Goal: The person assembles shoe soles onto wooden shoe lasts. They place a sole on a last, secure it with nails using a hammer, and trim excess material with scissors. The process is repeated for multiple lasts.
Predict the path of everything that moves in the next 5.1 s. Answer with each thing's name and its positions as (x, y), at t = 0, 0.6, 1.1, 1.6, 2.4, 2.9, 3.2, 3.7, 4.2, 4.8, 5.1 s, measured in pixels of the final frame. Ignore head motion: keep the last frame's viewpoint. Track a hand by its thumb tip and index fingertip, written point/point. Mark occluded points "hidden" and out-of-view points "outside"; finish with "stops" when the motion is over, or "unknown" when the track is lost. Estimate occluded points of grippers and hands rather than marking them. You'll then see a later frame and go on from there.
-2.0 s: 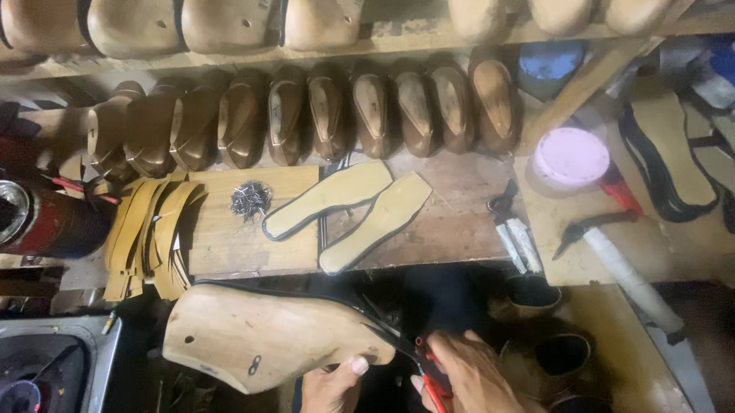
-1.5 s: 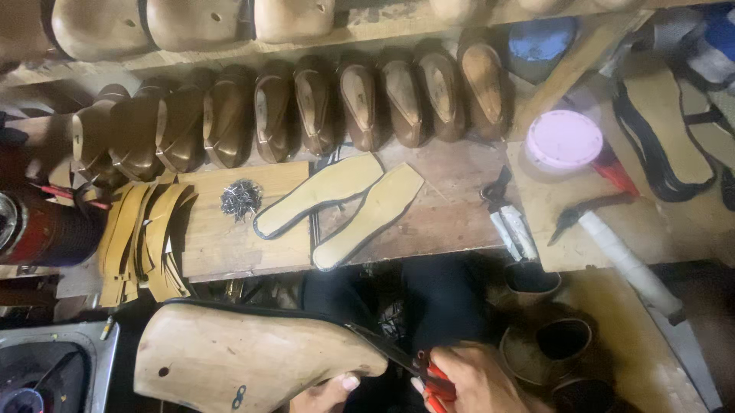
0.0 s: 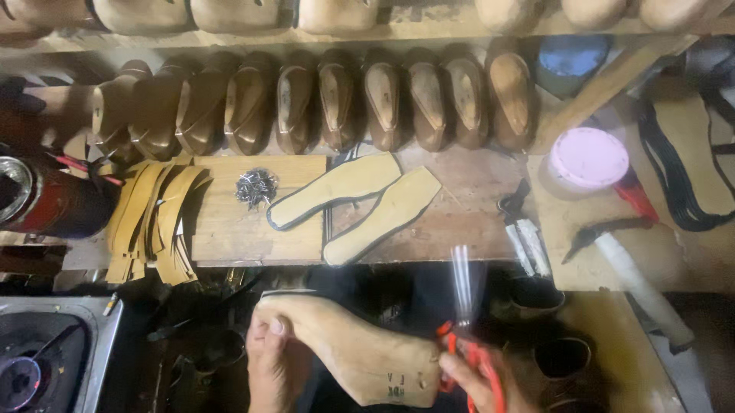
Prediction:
wooden shoe last with attached sole: (356, 350) (364, 385) (365, 395) (362, 400) (347, 290) (431, 175) outside outside stops
red-handled scissors: (466, 342) (428, 370) (447, 378) (453, 382) (468, 213) stops
bare wooden shoe last: (508, 14) (508, 14) (508, 14) (508, 14) (508, 14) (508, 14) (508, 14) (508, 14) outside (425, 288) (408, 309)
left hand: (281, 323)/(289, 306) (378, 372)/(387, 351) (383, 391)/(394, 368) (386, 403)/(398, 383) (328, 247)/(334, 230) (328, 216)/(335, 195) (337, 213)/(338, 206) (342, 224)/(342, 213) (341, 221)/(345, 210) (384, 330)/(400, 274) (372, 321)/(398, 282)
right hand: (452, 357)/(445, 343) (437, 386)/(425, 338) (450, 392)/(455, 371) (460, 389)/(467, 373) (437, 302)/(432, 271) (462, 248)/(426, 213) outside outside/(437, 35) outside (483, 244)/(481, 225) (363, 212)/(351, 190)

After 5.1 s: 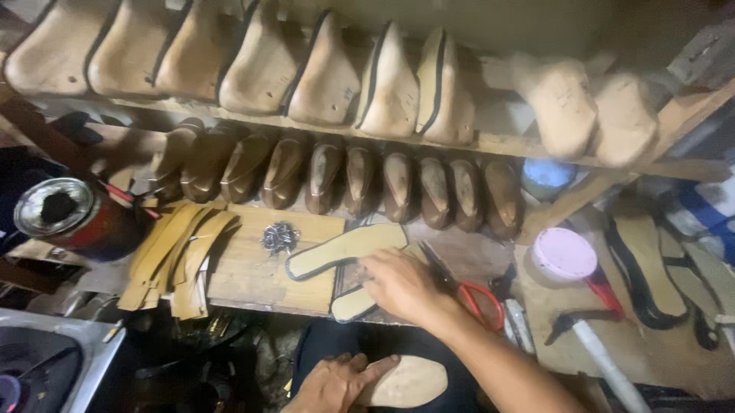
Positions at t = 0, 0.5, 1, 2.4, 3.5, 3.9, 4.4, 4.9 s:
bare wooden shoe last: (399, 382) (398, 376) (398, 374) (371, 378) (350, 376) (355, 378) (368, 367) (362, 381)
tan sole with black edge: (345, 247) (331, 249) (334, 253) (384, 343) (362, 356) (362, 357) (368, 386) (361, 407)
left hand: (363, 391)/(392, 352) (366, 393)/(391, 349) (360, 405)/(390, 349) (342, 397)/(342, 353) (330, 386)/(324, 339) (334, 371)/(326, 344) (304, 396)/(308, 376) (289, 405)/(297, 384)
right hand: (372, 280)/(364, 260) (358, 243)/(341, 234) (355, 253)/(342, 238) (402, 364)/(386, 330) (372, 374)/(366, 356) (371, 376)/(364, 358) (430, 390)/(433, 348) outside/(428, 381)

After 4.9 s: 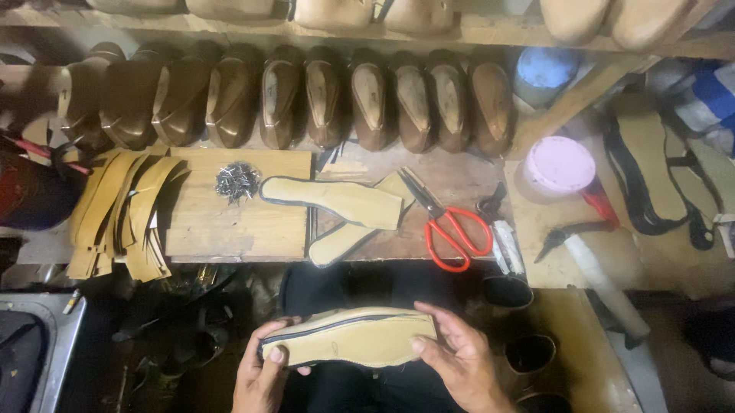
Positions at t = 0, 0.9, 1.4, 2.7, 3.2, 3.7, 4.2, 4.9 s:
tan sole with black edge: (350, 341) (380, 297) (362, 296) (378, 290) (392, 284) (395, 283) (375, 292) (377, 294)
hammer with white-wrapped handle: (593, 273) (593, 273) (593, 273) (593, 273) (593, 273) (593, 273) (593, 273) (499, 269)
left hand: (278, 347)/(285, 324) (329, 290)/(328, 282) (331, 289)/(330, 280) (327, 285)/(328, 278) (328, 286)/(326, 275) (323, 287)/(321, 280) (329, 283)/(325, 274) (326, 282)/(325, 273)
right hand: (418, 344)/(418, 309) (274, 218)/(273, 209) (235, 181)/(250, 182) (308, 283)/(311, 280) (308, 283)/(312, 281) (305, 291)/(312, 285) (425, 267)/(428, 253) (504, 282)/(507, 263)

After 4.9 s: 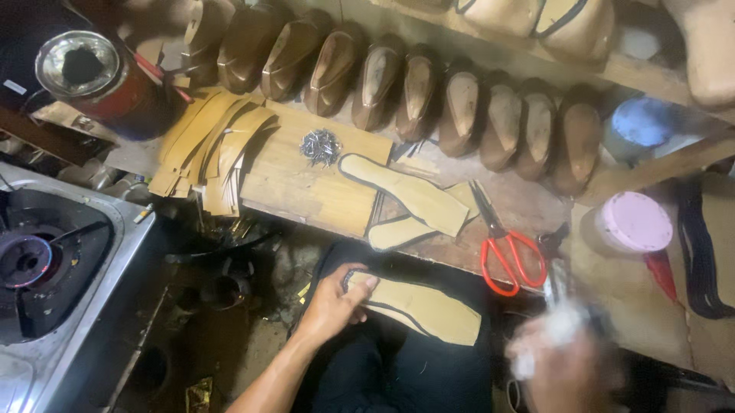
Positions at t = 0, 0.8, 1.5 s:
hammer with white-wrapped handle: (557, 321) (409, 328) (416, 344)
right hand: (545, 334)/(552, 315) (391, 353)/(404, 315) (421, 368)/(430, 337)

